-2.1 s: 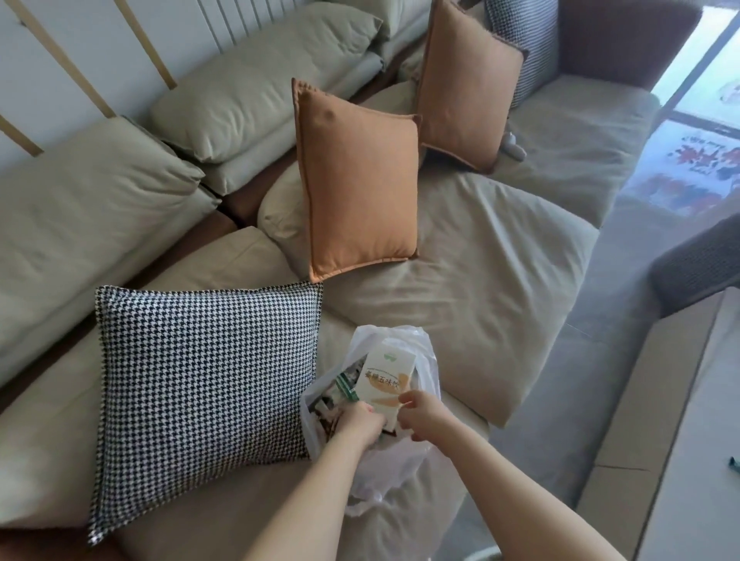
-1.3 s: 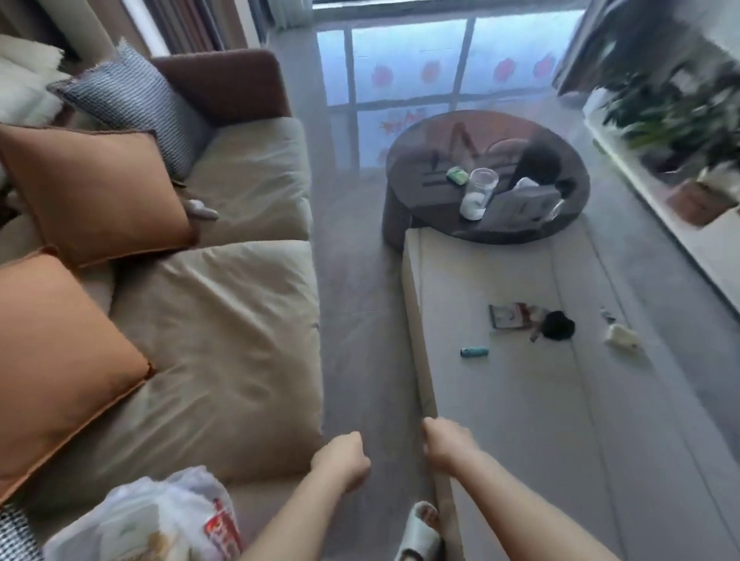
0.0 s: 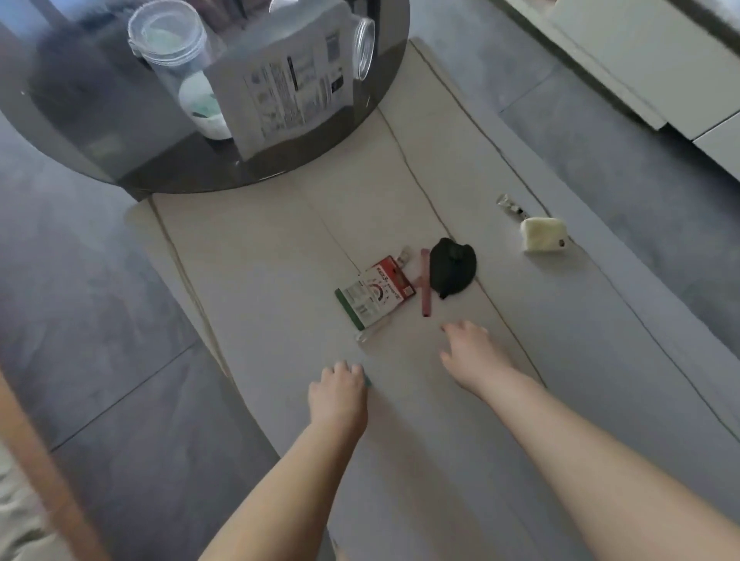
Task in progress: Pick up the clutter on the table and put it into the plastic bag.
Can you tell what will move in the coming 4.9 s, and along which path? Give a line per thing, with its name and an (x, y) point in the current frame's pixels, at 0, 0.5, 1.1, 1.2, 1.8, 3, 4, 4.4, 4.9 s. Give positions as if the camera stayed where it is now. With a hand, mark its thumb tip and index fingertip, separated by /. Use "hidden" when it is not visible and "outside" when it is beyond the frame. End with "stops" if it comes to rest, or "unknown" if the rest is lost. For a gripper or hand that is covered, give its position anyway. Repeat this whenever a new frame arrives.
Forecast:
small teal tube: (352, 369) (357, 351) (386, 298) (382, 301) (325, 400) hidden hidden hidden hidden
red and white battery pack: (376, 293) (376, 293) (393, 290) (388, 290) (329, 368) hidden outside outside outside
pink stick sachet: (425, 282) (425, 264) (438, 301) (439, 301) (418, 378) hidden hidden hidden hidden
left hand: (352, 395)/(353, 374) (352, 355)/(349, 350) (395, 314)/(371, 263) (394, 310)/(365, 266) (339, 397)/(328, 403) unknown
right hand: (442, 345)/(444, 327) (424, 297)/(415, 275) (446, 329)/(439, 314) (448, 330)/(443, 312) (440, 411)/(438, 395) unknown

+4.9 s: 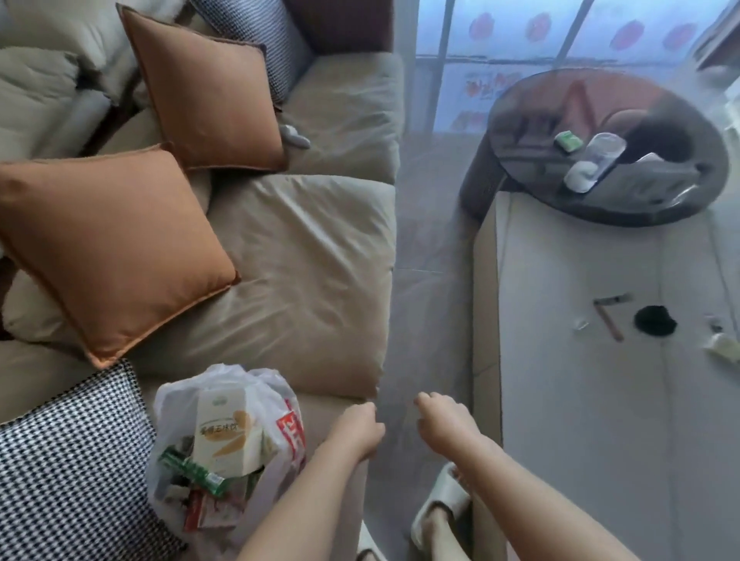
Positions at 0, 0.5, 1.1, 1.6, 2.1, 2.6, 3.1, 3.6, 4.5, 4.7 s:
pink stick sachet: (609, 323) (609, 323) (609, 323) (609, 323) (598, 315) (642, 321) (639, 318) (629, 326) (398, 326) (336, 343)
dark green leaf-shaped pouch: (654, 322) (654, 322) (654, 322) (654, 322) (654, 322) (652, 318) (635, 319) (610, 339) (400, 346) (341, 368)
black and white stick sachet: (613, 300) (613, 300) (613, 300) (613, 300) (613, 300) (619, 298) (606, 310) (589, 311) (370, 338) (306, 366)
left hand: (377, 421)/(372, 416) (517, 380)/(503, 374) (599, 335)/(589, 333) (589, 318)/(586, 316) (576, 316)/(577, 314) (607, 296)/(609, 291) (598, 307)/(596, 305) (580, 312)/(581, 312) (369, 344)/(363, 345) (300, 377)/(294, 375)
right hand: (427, 413)/(421, 403) (559, 386)/(553, 377) (640, 349)/(640, 346) (627, 338)/(625, 335) (605, 327)/(609, 319) (647, 321)/(655, 328) (647, 320)/(647, 326) (637, 331)/(637, 337) (409, 330)/(413, 336) (349, 347)/(347, 351)

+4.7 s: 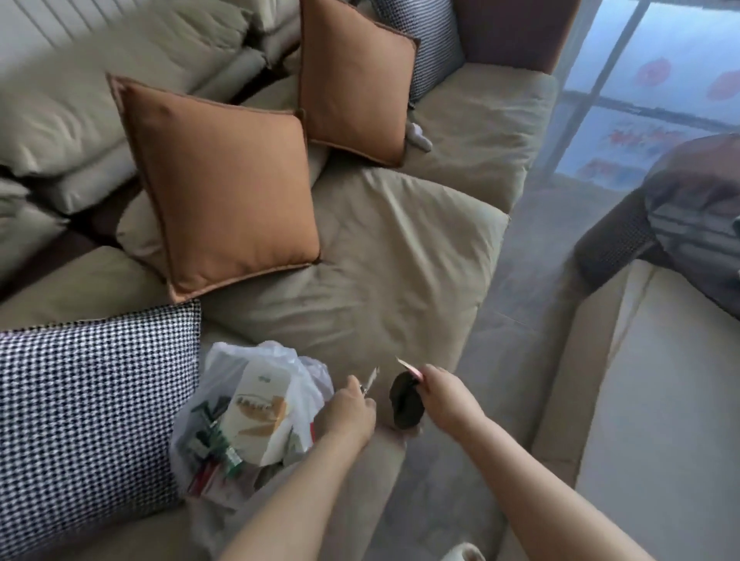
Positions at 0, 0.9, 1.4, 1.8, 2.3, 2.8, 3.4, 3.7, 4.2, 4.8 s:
small teal tube: hidden hidden hidden hidden outside outside outside (172, 555) hidden hidden
pink stick sachet: (410, 370) (237, 392) (246, 413) (255, 418) (264, 423) stops
dark green leaf-shaped pouch: (406, 400) (235, 427) (250, 407) stops
black and white stick sachet: (369, 382) (204, 412) hidden hidden hidden hidden hidden hidden hidden hidden
white plastic bag: (249, 434) (249, 434) (249, 434) (249, 434) (249, 435) (251, 432) (251, 432) (251, 432) (255, 429) (233, 429)
left hand: (360, 392)/(353, 386) (193, 437)/(199, 425) (213, 422)/(213, 394) (220, 446)/(220, 411) outside outside/(218, 554) outside (203, 535)/(201, 514) (258, 532)/(251, 498) (202, 500)/(224, 489)
right hand: (424, 382)/(421, 386) (246, 410)/(239, 417) (247, 412)/(249, 375) (250, 432)/(247, 407) (261, 553)/(262, 518) outside outside/(273, 552) (248, 545)/(250, 512) (307, 527)/(290, 513) (279, 475)/(267, 471)

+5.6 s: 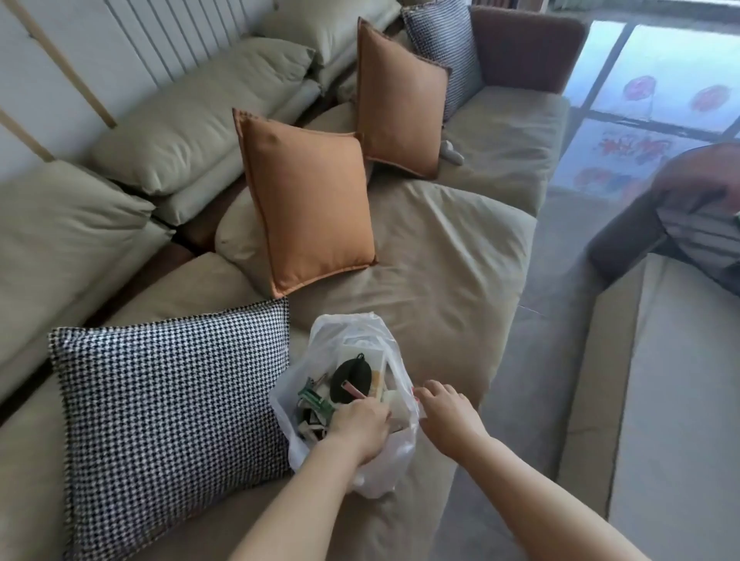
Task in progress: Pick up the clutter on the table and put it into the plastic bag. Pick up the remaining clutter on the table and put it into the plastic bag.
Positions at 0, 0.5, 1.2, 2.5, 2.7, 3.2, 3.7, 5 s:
left hand: (388, 413)/(385, 402) (546, 409)/(527, 396) outside outside outside outside outside outside
right hand: (423, 411)/(415, 388) (573, 418)/(573, 399) outside outside outside outside outside outside

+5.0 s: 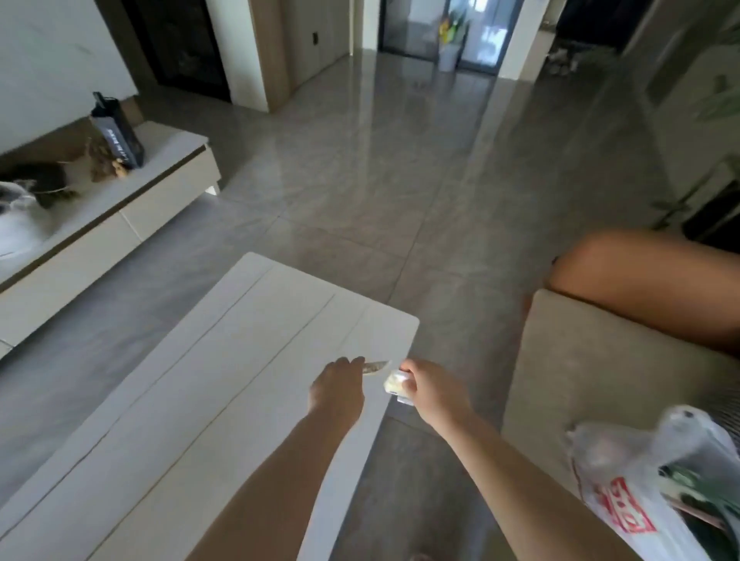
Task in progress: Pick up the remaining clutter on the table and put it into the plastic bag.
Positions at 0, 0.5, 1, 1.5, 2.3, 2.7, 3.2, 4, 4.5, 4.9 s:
black and white stick sachet: (373, 368) (582, 412) outside hidden hidden hidden hidden hidden hidden hidden
cream square packet: (399, 385) (625, 439) outside hidden hidden hidden hidden hidden hidden hidden
left hand: (352, 373)/(361, 347) (569, 398)/(571, 395) outside outside (543, 469)/(527, 455) outside outside outside outside outside
right hand: (411, 373)/(402, 365) (655, 436)/(637, 426) outside outside (572, 482)/(561, 465) outside outside outside outside outside

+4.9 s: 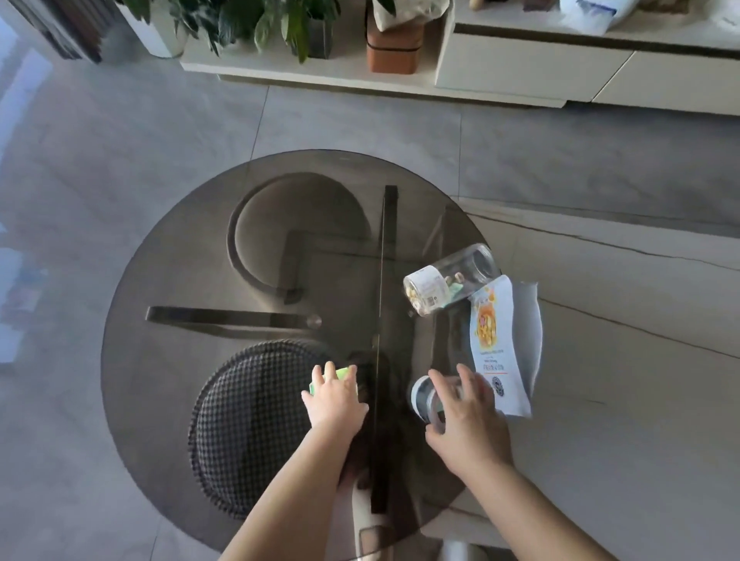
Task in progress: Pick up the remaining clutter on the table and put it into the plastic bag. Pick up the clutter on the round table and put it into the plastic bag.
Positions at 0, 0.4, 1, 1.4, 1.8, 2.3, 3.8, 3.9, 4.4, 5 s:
small green packet: (339, 375) (377, 415) (459, 500) outside outside outside hidden hidden hidden hidden
clear plastic jar with lid: (432, 399) (433, 398) (525, 500) outside outside outside outside outside outside outside
left hand: (363, 400)/(350, 360) (356, 393)/(349, 374) (484, 502)/(449, 489) outside outside unknown
right hand: (427, 422)/(429, 367) (426, 433)/(431, 388) (555, 554)/(558, 485) outside outside unknown

